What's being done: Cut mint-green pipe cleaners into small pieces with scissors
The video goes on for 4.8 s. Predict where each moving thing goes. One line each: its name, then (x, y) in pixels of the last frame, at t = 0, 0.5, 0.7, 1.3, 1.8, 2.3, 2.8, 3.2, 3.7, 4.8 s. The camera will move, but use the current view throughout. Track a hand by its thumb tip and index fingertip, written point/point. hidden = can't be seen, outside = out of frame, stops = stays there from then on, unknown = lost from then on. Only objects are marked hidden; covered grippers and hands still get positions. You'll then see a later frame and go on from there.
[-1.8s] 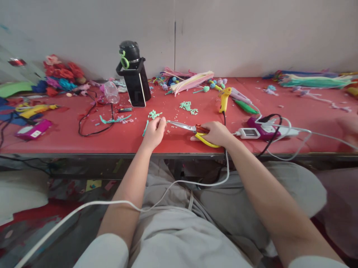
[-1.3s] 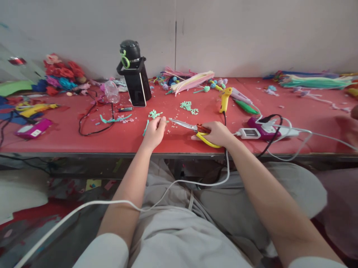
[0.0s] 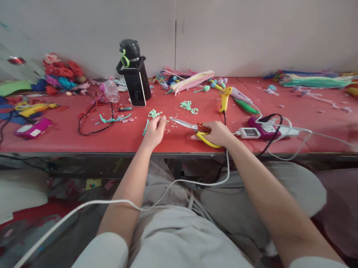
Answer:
yellow and red handled scissors: (196, 128) (195, 128) (195, 128) (195, 129) (196, 128) (195, 129) (196, 129) (197, 126) (200, 123) (208, 116)
small mint-green pipe cleaner piece: (167, 120) (168, 120) (168, 120) (168, 121) (168, 120) (168, 120) (168, 121) (162, 113) hidden hidden
left hand: (130, 110)/(126, 123) (130, 110)/(126, 123) (130, 110)/(126, 123) (130, 111)/(126, 123) (130, 111)/(127, 123) (129, 111)/(126, 123) (129, 110)/(126, 123) (127, 109)/(125, 121) (118, 96)/(115, 105) (149, 102)/(148, 103)
right hand: (153, 132)/(172, 129) (153, 132)/(172, 130) (153, 133)/(172, 130) (153, 133)/(172, 130) (153, 132)/(172, 130) (153, 132)/(173, 129) (153, 132)/(172, 130) (153, 129)/(173, 128) (154, 124)/(172, 126) (160, 114)/(176, 119)

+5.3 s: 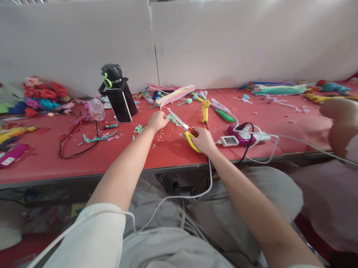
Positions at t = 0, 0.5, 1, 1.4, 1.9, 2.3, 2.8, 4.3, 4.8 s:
yellow and red handled scissors: (187, 128) (187, 128) (186, 128) (181, 130) (177, 135) (174, 136) (181, 129) (178, 135) (178, 137)
small mint-green pipe cleaner piece: hidden (169, 117) (166, 120) (171, 137) (171, 140) (171, 141) (174, 139) (174, 142) (174, 143)
left hand: (132, 114)/(131, 117) (132, 114)/(132, 116) (129, 116)/(129, 119) (137, 134)/(137, 136) (133, 137)/(135, 139) (134, 138)/(136, 139) (137, 136)/(137, 137) (137, 139)/(138, 142) (138, 141)/(139, 145)
right hand: (144, 128)/(160, 132) (144, 129)/(160, 132) (144, 130)/(159, 133) (139, 133)/(152, 135) (137, 141)/(144, 142) (137, 142)/(146, 143) (138, 135)/(146, 139) (137, 142)/(145, 142) (138, 146)/(145, 145)

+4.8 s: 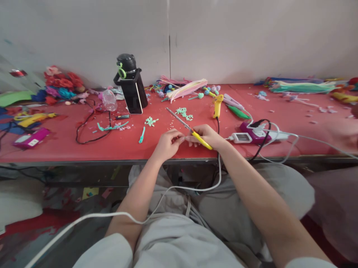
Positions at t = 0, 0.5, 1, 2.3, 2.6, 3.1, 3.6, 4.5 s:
small mint-green pipe cleaner piece: (185, 137) (184, 136) (170, 128) (162, 128) stops
left hand: (147, 133)/(148, 137) (147, 131)/(145, 137) (132, 122)/(130, 133) (126, 122)/(121, 133) stops
right hand: (148, 137)/(155, 137) (148, 134)/(155, 135) (147, 131)/(163, 132) (149, 141)/(166, 136) stops

